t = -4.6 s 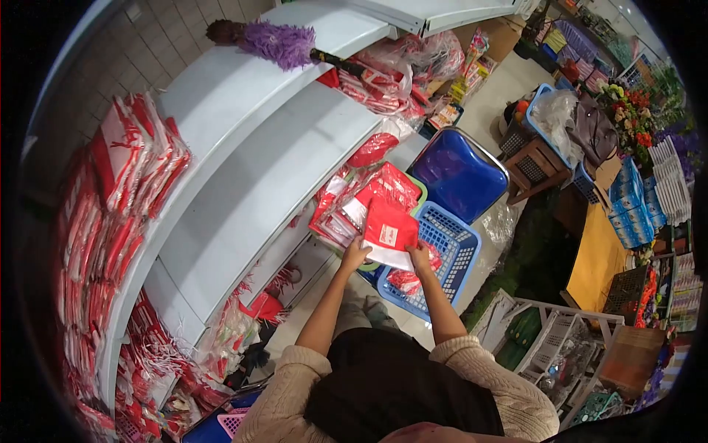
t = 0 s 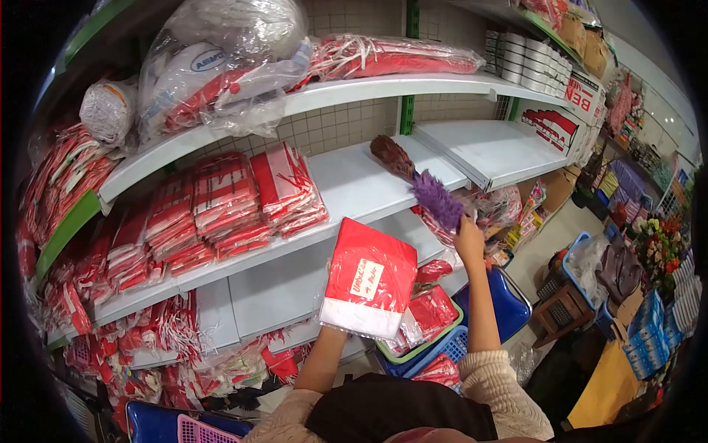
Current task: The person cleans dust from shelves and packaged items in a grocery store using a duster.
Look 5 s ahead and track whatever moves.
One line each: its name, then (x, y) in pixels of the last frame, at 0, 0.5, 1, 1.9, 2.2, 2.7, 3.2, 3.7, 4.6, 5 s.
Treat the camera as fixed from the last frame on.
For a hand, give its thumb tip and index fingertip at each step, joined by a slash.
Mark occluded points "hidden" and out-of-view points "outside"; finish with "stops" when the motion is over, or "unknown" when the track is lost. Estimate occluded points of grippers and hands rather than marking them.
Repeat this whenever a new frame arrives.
purple and brown feather duster: (431, 194) (419, 175) (422, 175) (419, 176) (437, 208) (434, 300) (433, 312) (447, 236) (433, 179) (433, 179)
red and white flag packet: hidden hidden (415, 262) hidden hidden hidden hidden hidden (376, 272) (386, 234)
right hand: (459, 226)/(461, 221) (448, 203)/(456, 190) (439, 250)/(436, 242) (449, 210)/(452, 194) (441, 267)/(447, 259) (470, 304)/(475, 303) (470, 311)/(474, 311) (471, 275)/(476, 275) (417, 256)/(425, 241) (416, 219)/(422, 206)

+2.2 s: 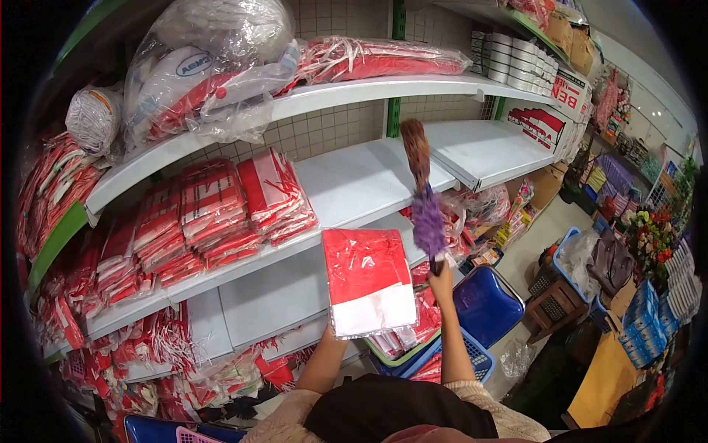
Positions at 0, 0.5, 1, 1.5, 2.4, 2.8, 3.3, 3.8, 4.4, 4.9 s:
purple and brown feather duster: (426, 210) (427, 302) (427, 314) (438, 237) (422, 181) stops
red and white flag packet: hidden hidden hidden hidden (368, 277) (376, 239) (340, 192) stops
right hand: (432, 269)/(438, 261) (463, 305)/(468, 304) (464, 311)/(467, 311) (463, 276)/(468, 276) (408, 259)/(416, 244) (407, 222)/(411, 209) (360, 195)/(369, 179) (354, 205)/(356, 195) (416, 286)/(418, 273) (421, 332)/(429, 330)

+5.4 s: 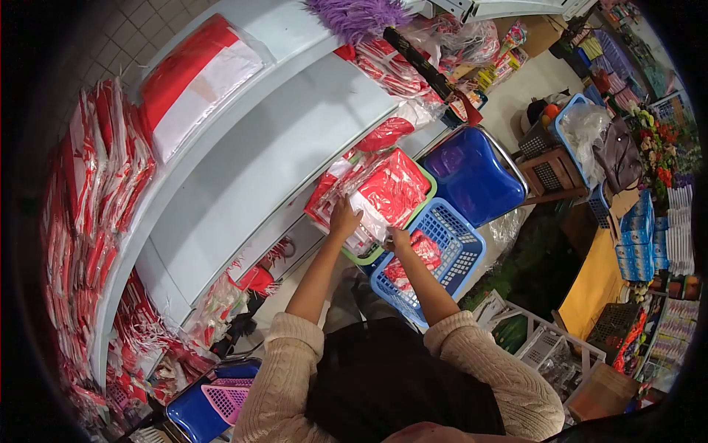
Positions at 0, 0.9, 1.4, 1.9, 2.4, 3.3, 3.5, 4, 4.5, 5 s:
purple and brown feather duster: (365, 16) (365, 16) (365, 16) (365, 16) (365, 16) (389, 188) (376, 235) (378, 244) (373, 250) (376, 111)
red and white flag packet: (389, 195) (434, 398) (346, 420) outside hidden hidden hidden hidden hidden hidden
left hand: (362, 212)/(346, 194) (356, 237)/(348, 204) (292, 241)/(300, 213) (253, 263)/(269, 230) unknown
right hand: (388, 224)/(392, 230) (407, 222)/(412, 210) (387, 243)/(387, 226) (341, 281)/(352, 256) (394, 65)/(417, 22) (452, 232)/(459, 231) (460, 231)/(470, 231) (465, 237)/(473, 239) (455, 242)/(461, 240) (455, 182)/(463, 180)

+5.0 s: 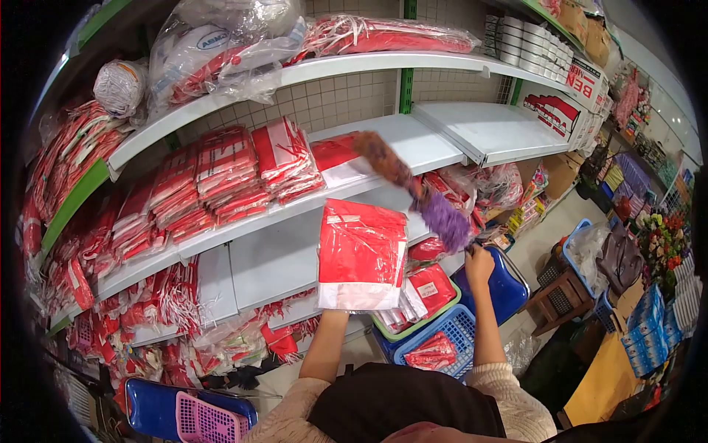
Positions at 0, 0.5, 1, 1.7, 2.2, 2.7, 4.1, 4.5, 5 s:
purple and brown feather duster: (431, 208) (416, 156) (421, 159) (421, 159) (421, 159) (428, 202) (440, 251) (423, 271) (429, 159)
red and white flag packet: hidden hidden (370, 258) (391, 262) hidden hidden hidden hidden hidden
right hand: (467, 250)/(472, 250) (438, 183)/(443, 173) (416, 245)/(408, 244) (369, 263)/(370, 242) (436, 186)/(443, 174) (434, 250)/(439, 247) (468, 282)/(473, 283) (466, 278)/(469, 274) (456, 186)/(459, 176)

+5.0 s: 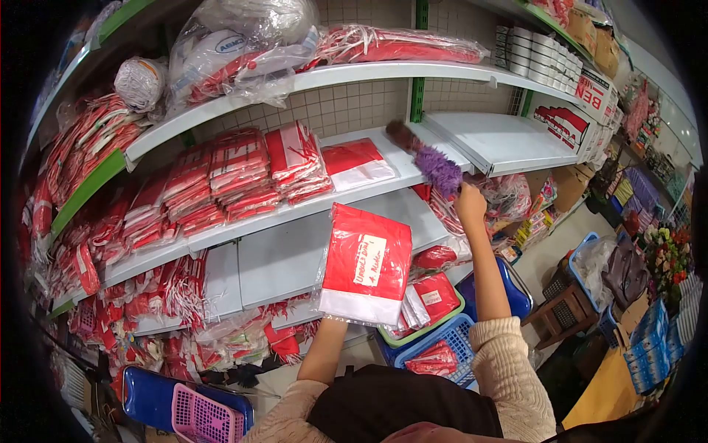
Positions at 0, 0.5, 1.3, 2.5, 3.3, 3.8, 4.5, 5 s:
red and white flag packet: hidden hidden (384, 174) (357, 163) stops
red and white flag packet: (430, 299) (430, 299) (430, 299) (430, 299) (427, 292) (423, 292) (397, 270) (383, 267)
right hand: (461, 194)/(464, 184) (429, 238)/(439, 224) (418, 157)/(421, 147) (388, 227)/(395, 212) (412, 307)/(420, 297) (418, 313)/(418, 312) (396, 313)/(401, 306) (376, 308)/(380, 271)

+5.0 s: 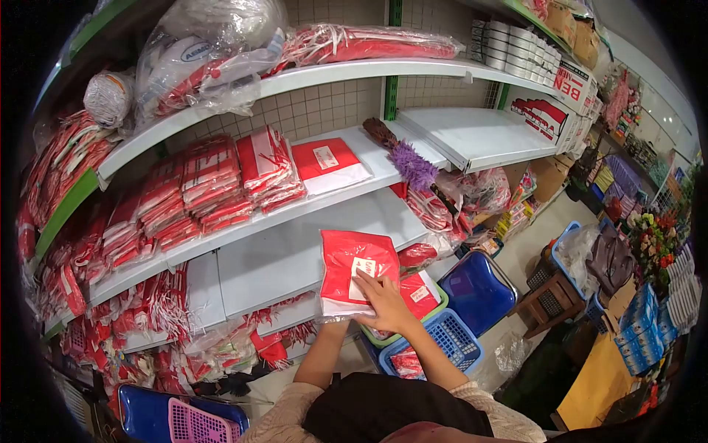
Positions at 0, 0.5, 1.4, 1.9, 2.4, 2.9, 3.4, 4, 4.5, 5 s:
purple and brown feather duster: (413, 166) (413, 166) (439, 245) (425, 259) (425, 265) (412, 287) (415, 172) (419, 169) stops
red and white flag packet: (360, 275) (364, 273) (354, 269) (367, 270) (364, 266) (367, 264) (368, 273) (366, 278) (407, 270) (382, 279)
left hand: (345, 277)/(359, 264) (343, 266)/(352, 253) (335, 272)/(349, 265) (338, 268)/(353, 261) (339, 263)/(354, 256) (341, 264)/(357, 256) (340, 269)/(357, 261) (338, 274)/(356, 265) (342, 255)/(365, 246) unknown
right hand: (357, 315)/(358, 277) (402, 216)/(402, 199) (445, 298)/(447, 301) (458, 293)/(463, 291) (461, 293)/(465, 293) (462, 296)/(465, 293) (443, 204)/(448, 195) (424, 228)/(430, 215) (425, 251)/(421, 242) (354, 274)/(354, 257)

